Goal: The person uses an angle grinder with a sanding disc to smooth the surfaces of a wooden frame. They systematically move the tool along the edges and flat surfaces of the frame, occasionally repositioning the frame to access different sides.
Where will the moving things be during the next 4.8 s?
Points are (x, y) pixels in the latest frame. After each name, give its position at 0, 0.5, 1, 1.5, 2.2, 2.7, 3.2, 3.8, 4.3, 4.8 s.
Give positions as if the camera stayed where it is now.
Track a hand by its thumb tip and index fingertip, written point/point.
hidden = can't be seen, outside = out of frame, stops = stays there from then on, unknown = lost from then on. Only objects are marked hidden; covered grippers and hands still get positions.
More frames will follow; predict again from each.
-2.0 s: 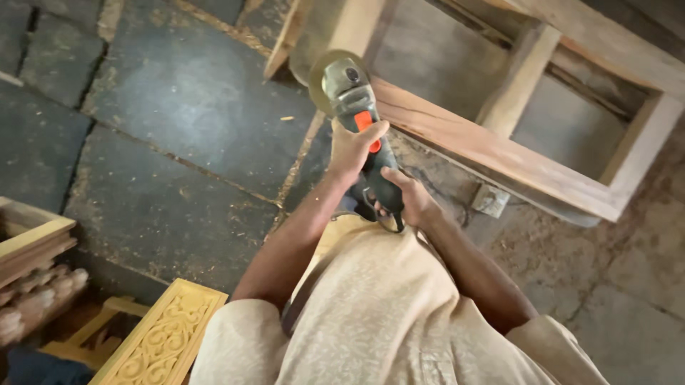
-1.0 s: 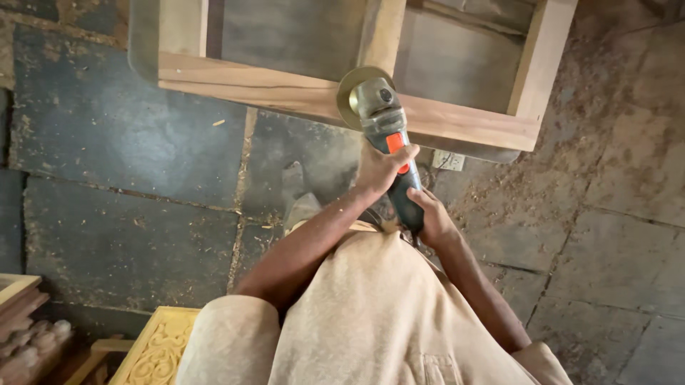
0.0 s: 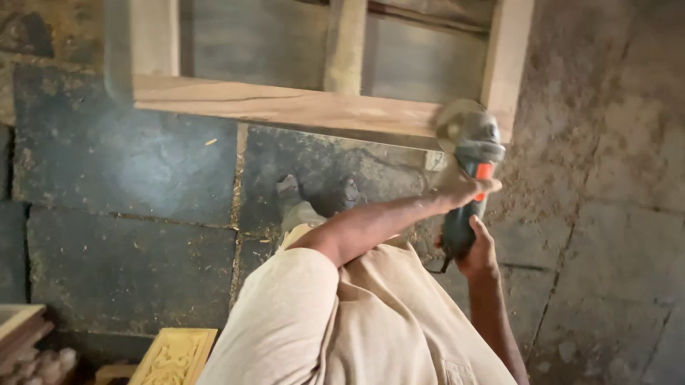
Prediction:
angle grinder with orange switch: (473, 173) (368, 156) (215, 98) (245, 108) (342, 120) (469, 160) (416, 148) (137, 91) (342, 134) (449, 156)
left hand: (498, 186)/(483, 163) (378, 161)/(370, 139) (206, 87)/(209, 89) (239, 96)/(229, 91) (354, 114)/(334, 102) (494, 172)/(483, 160) (431, 157)/(422, 132) (136, 81)/(130, 75) (353, 131)/(341, 119) (463, 163)/(457, 147)
right hand: (475, 218)/(452, 215) (391, 194)/(380, 190) (256, 131)/(263, 141) (279, 142)/(282, 147) (365, 162)/(363, 152) (476, 206)/(458, 201) (427, 193)/(409, 194) (176, 125)/(185, 123) (367, 179)/(364, 167) (455, 202)/(436, 203)

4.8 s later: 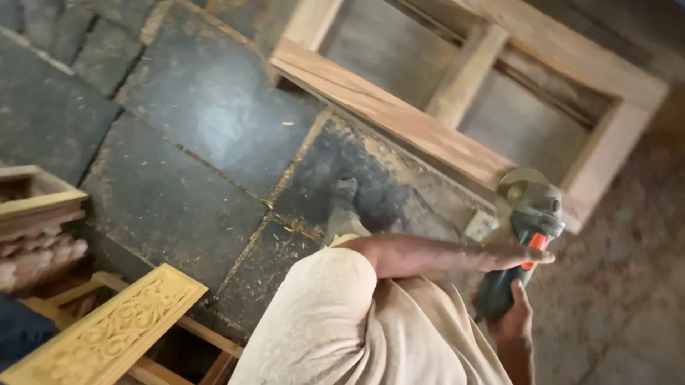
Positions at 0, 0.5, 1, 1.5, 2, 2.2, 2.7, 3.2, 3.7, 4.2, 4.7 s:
angle grinder with orange switch: (527, 240) (345, 149) (308, 127) (325, 151) (333, 153) (339, 158) (358, 175) (377, 191) (395, 205) (429, 224) (468, 237)
left hand: (549, 256)/(543, 236) (353, 147)/(346, 132) (315, 115)/(309, 111) (331, 142)/(324, 137) (341, 145)/(334, 141) (349, 154)/(338, 142) (371, 171)/(365, 158) (392, 190)/(380, 168) (414, 207)/(405, 187) (451, 230)/(439, 210) (495, 250)/(485, 234)
right hand: (516, 283)/(493, 275) (377, 189)/(369, 188) (338, 164)/(340, 158) (354, 191)/(353, 183) (360, 195)/(356, 186) (362, 199)/(362, 185) (377, 218)/(377, 202) (395, 236)/(394, 221) (412, 251)/(409, 233) (439, 270)/(434, 251) (467, 282)/(456, 265)

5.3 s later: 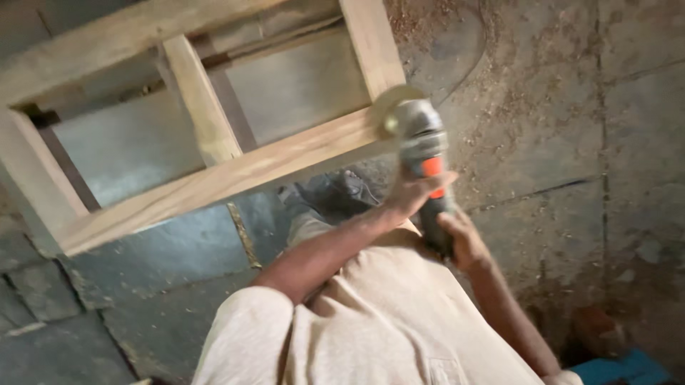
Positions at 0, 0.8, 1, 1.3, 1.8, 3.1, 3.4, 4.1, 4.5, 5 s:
angle grinder with orange switch: (427, 169) (425, 131) (407, 135) (434, 124) (434, 123) (388, 145) (367, 154) (254, 212) (334, 192) (502, 107)
left hand: (452, 178)/(443, 162) (441, 140)/(437, 131) (426, 140)/(423, 132) (450, 129)/(444, 125) (454, 129)/(449, 126) (407, 148)/(396, 132) (384, 157)/(372, 139) (266, 212)/(257, 199) (350, 193)/(342, 181) (524, 108)/(514, 100)
right hand: (442, 215)/(429, 201) (426, 184)/(418, 171) (413, 186)/(407, 172) (426, 174)/(418, 164) (429, 171)/(419, 162) (398, 191)/(384, 182) (381, 200)/(366, 196) (287, 251)/(281, 239) (354, 235)/(346, 222) (502, 152)/(483, 153)

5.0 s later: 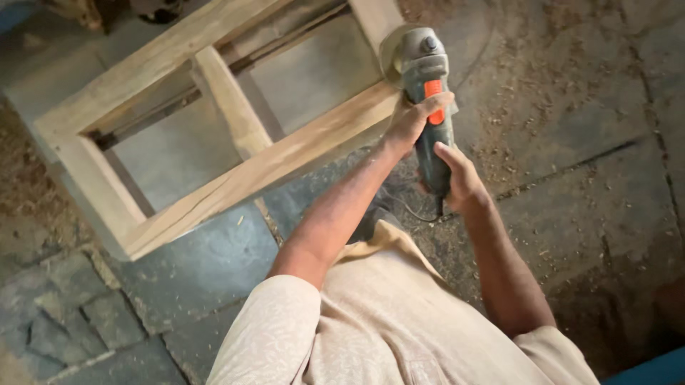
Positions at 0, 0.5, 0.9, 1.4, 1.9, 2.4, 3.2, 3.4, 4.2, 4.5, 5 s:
angle grinder with orange switch: (429, 99) (340, 151) (278, 200) (176, 279) (137, 283) (129, 261) (183, 244) (190, 243) (232, 236) (254, 239) (285, 234)
left hand: (446, 98)/(440, 90) (351, 150)/(345, 141) (284, 199)/(277, 187) (173, 280)/(174, 265) (116, 286)/(116, 277) (85, 278)/(90, 268) (136, 264)/(143, 250) (141, 264)/(145, 253) (194, 257)/(194, 240) (229, 256)/(230, 240) (268, 248)/(262, 230)
right hand: (440, 146)/(428, 148) (364, 194)/(357, 189) (310, 234)/(309, 225) (219, 299)/(230, 269) (180, 295)/(194, 284) (182, 268)/(200, 254) (237, 256)/(253, 238) (248, 254)/(263, 237) (288, 255)/(301, 235) (304, 264)/(315, 246) (329, 266)/(337, 242)

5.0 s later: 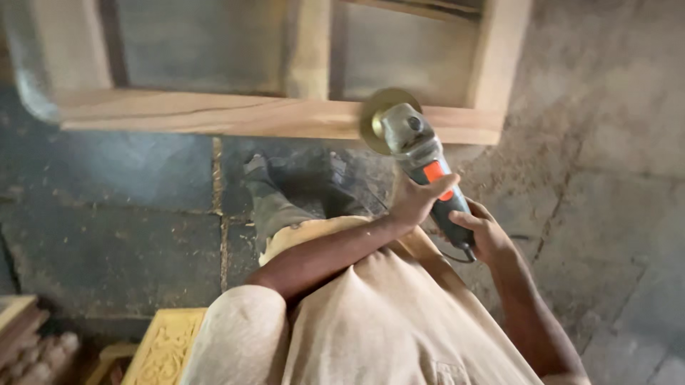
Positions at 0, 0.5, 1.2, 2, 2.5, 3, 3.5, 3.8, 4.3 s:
angle grinder with orange switch: (430, 172) (511, 176) (487, 133) (247, 98) (144, 107) (168, 120) (374, 102) (479, 71) (497, 60)
left hand: (454, 177)/(438, 160) (544, 185)/(528, 163) (516, 140)/(503, 128) (260, 97)/(257, 85) (157, 108)/(133, 85) (192, 123)/(164, 100) (397, 117)/(384, 93) (494, 88)/(482, 70) (517, 78)/(508, 59)
right hand: (452, 214)/(442, 198) (521, 218)/(504, 204) (479, 177)/(460, 174) (266, 155)/(262, 150) (185, 172)/(193, 139) (203, 173)/(202, 149) (380, 144)/(368, 134) (471, 107)/(455, 100) (484, 99)/(472, 90)

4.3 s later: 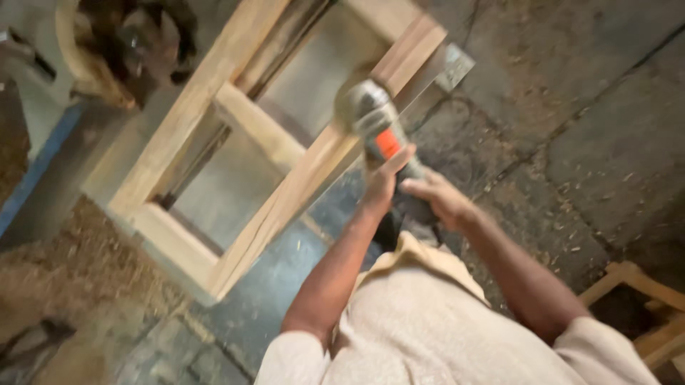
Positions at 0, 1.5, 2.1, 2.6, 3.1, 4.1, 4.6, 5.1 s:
angle grinder with orange switch: (386, 143) (411, 111) (481, 86) (434, 131) (365, 213) (222, 308) (263, 331) (382, 258)
left hand: (412, 149)/(396, 132) (434, 118)/(415, 106) (510, 89)/(497, 83) (459, 133)/(448, 122) (382, 216)/(360, 208) (215, 319)/(216, 306) (259, 343)/(253, 330) (393, 275)/(369, 247)
right hand: (407, 181)/(399, 169) (426, 151)/(416, 151) (497, 126)/(480, 128) (466, 159)/(449, 162) (401, 236)/(392, 234) (259, 316)/(269, 314) (304, 340)/(308, 318) (425, 284)/(418, 267)

